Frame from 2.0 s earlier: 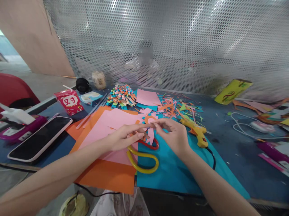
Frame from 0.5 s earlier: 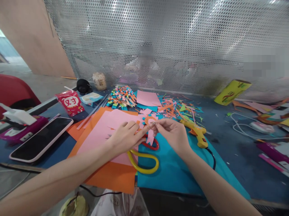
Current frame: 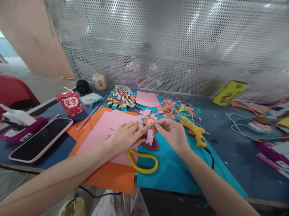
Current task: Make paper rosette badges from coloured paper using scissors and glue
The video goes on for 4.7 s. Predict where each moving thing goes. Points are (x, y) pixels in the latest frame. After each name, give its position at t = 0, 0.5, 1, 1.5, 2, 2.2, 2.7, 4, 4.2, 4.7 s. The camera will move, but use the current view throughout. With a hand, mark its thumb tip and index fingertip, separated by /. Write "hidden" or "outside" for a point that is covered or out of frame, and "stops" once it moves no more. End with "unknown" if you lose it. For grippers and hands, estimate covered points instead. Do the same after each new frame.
left hand: (145, 140)/(149, 126) (143, 138)/(150, 125) (142, 137)/(146, 128) (131, 123)/(132, 125) (130, 125)/(131, 127) (129, 125)/(130, 125) (130, 125)/(133, 124) (133, 125)/(144, 124) (133, 128)/(147, 126) (134, 133)/(155, 129)
right hand: (152, 124)/(153, 126) (152, 123)/(152, 124) (156, 121)/(156, 123) (171, 151)/(192, 163) (186, 170)/(191, 172) (170, 168)/(168, 162) (177, 203)/(173, 196) (148, 124)/(143, 127) (149, 125)/(145, 128) (155, 129)/(150, 130)

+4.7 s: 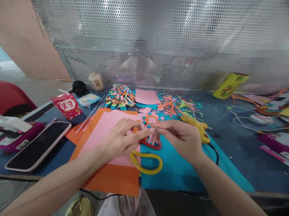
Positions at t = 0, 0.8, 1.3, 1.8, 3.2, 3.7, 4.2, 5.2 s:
yellow hot glue gun: (199, 127) (199, 127) (199, 127) (199, 127) (199, 127) (194, 124) (209, 103) (156, 114)
orange paper ribbon strip: hidden hidden hidden hidden (136, 128) (132, 114) (129, 111) (128, 113)
left hand: (136, 134)/(158, 129) (144, 140)/(157, 142) (144, 137)/(157, 137) (147, 140)/(163, 139) (129, 126)/(137, 117) (130, 118)/(129, 119) (128, 114)/(128, 115) (130, 116)/(129, 118)
right hand: (158, 129)/(152, 130) (161, 144)/(155, 135) (162, 139)/(158, 137) (164, 139)/(163, 138) (163, 117)/(162, 114) (185, 125)/(194, 127) (203, 108)/(220, 112) (160, 119)/(162, 111)

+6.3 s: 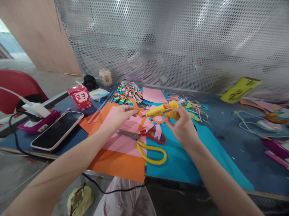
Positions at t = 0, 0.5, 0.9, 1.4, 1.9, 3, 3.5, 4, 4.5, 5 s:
yellow hot glue gun: (165, 110) (169, 107) (202, 118) (209, 127) stops
pink, orange and blue paper rosette: (158, 119) (158, 119) (158, 119) (158, 119) (157, 118) (157, 111) (152, 112) (146, 120) (142, 117) (143, 117)
orange paper ribbon strip: (136, 107) (136, 107) (135, 105) (135, 105) (135, 105) (130, 100) (128, 100) (128, 99) (132, 99) (133, 99)
left hand: (139, 110)/(137, 112) (139, 109)/(136, 111) (140, 109)/(137, 111) (138, 109)/(136, 111) (138, 109)/(137, 111) (135, 103)/(132, 105) (132, 101)/(128, 102) (132, 100)/(130, 104) (137, 102)/(133, 106) (138, 103)/(134, 106)
right hand: (167, 116)/(170, 109) (170, 114)/(176, 104) (195, 117)/(206, 109) (164, 117)/(165, 113) (163, 118)/(164, 114) (160, 111)/(164, 106) (155, 114)/(159, 109) (153, 120)/(153, 113) (147, 120)/(152, 116) (148, 119)/(152, 115)

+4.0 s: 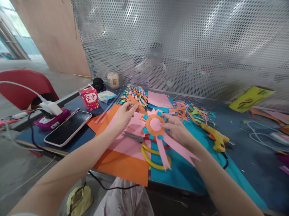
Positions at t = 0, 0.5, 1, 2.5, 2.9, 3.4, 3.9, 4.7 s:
pink, orange and blue paper rosette: (155, 125) (151, 121) (151, 121) (159, 118) (158, 117) (156, 119) (156, 120) (172, 114)
orange paper ribbon strip: (135, 103) (139, 102) (140, 102) (138, 129) (138, 129) (137, 134) (136, 133) (145, 109)
left hand: (138, 104)/(136, 108) (143, 106)/(140, 109) (145, 107)/(141, 110) (149, 124)/(149, 122) (150, 123)/(151, 121) (149, 117)/(147, 116) (150, 119)/(147, 117) (145, 115)/(143, 102)
right hand: (159, 125)/(159, 118) (153, 124)/(158, 120) (153, 123)/(158, 120) (163, 127)/(156, 129) (162, 127)/(157, 131) (159, 130)/(154, 130) (158, 132)/(154, 132) (170, 115)/(171, 111)

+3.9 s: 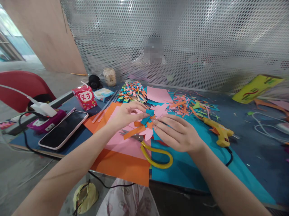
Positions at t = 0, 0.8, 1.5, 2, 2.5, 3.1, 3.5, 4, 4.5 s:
pink, orange and blue paper rosette: (153, 119) (165, 110) (154, 120) (159, 117) (158, 118) (158, 118) (158, 117) (159, 116) (154, 122)
orange paper ribbon strip: (135, 132) (144, 105) (137, 106) (142, 127) (139, 127) (138, 127) (139, 126) (150, 96) (141, 100)
left hand: (148, 116)/(146, 115) (143, 112)/(141, 99) (148, 110)/(146, 111) (142, 112)/(149, 112) (151, 125)/(150, 120) (150, 123)/(150, 120) (150, 122)/(149, 122) (143, 110)/(146, 104) (145, 108)/(143, 109)
right hand: (157, 130)/(153, 130) (170, 111)/(171, 107) (156, 120)/(157, 116) (168, 123)/(160, 126) (164, 125)/(159, 127) (162, 125)/(159, 125) (163, 124)/(159, 125) (160, 117)/(163, 115) (156, 123)/(158, 120)

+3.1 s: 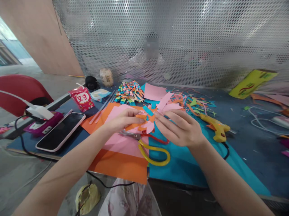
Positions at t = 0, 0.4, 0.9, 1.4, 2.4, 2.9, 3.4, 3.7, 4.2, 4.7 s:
yellow hot glue gun: (218, 127) (218, 127) (218, 127) (218, 127) (218, 127) (218, 127) (218, 127) (214, 124) (222, 118) (217, 100)
pink, orange and blue paper rosette: (154, 116) (153, 115) (155, 114) (150, 120) (154, 114) (151, 115) (151, 114) (148, 114) (147, 113) (148, 119)
orange paper ribbon strip: (135, 126) (135, 125) (145, 95) (136, 99) (142, 133) (142, 132) (146, 136) (149, 132) (149, 128) (145, 136)
left hand: (146, 122)/(146, 119) (146, 121)/(146, 120) (139, 109)/(142, 103) (141, 106)/(139, 108) (147, 119)/(148, 109) (147, 124)/(148, 112) (145, 111)/(141, 110) (145, 111)/(140, 110) (142, 110)/(137, 110) (145, 115)/(144, 115)
right hand: (158, 123)/(155, 123) (159, 122)/(155, 123) (156, 115)/(160, 113) (152, 121)/(154, 118) (165, 115)/(155, 116) (162, 118)/(152, 119) (178, 112)/(172, 102) (200, 123)/(218, 128) (216, 122)/(231, 124) (212, 106)/(222, 107)

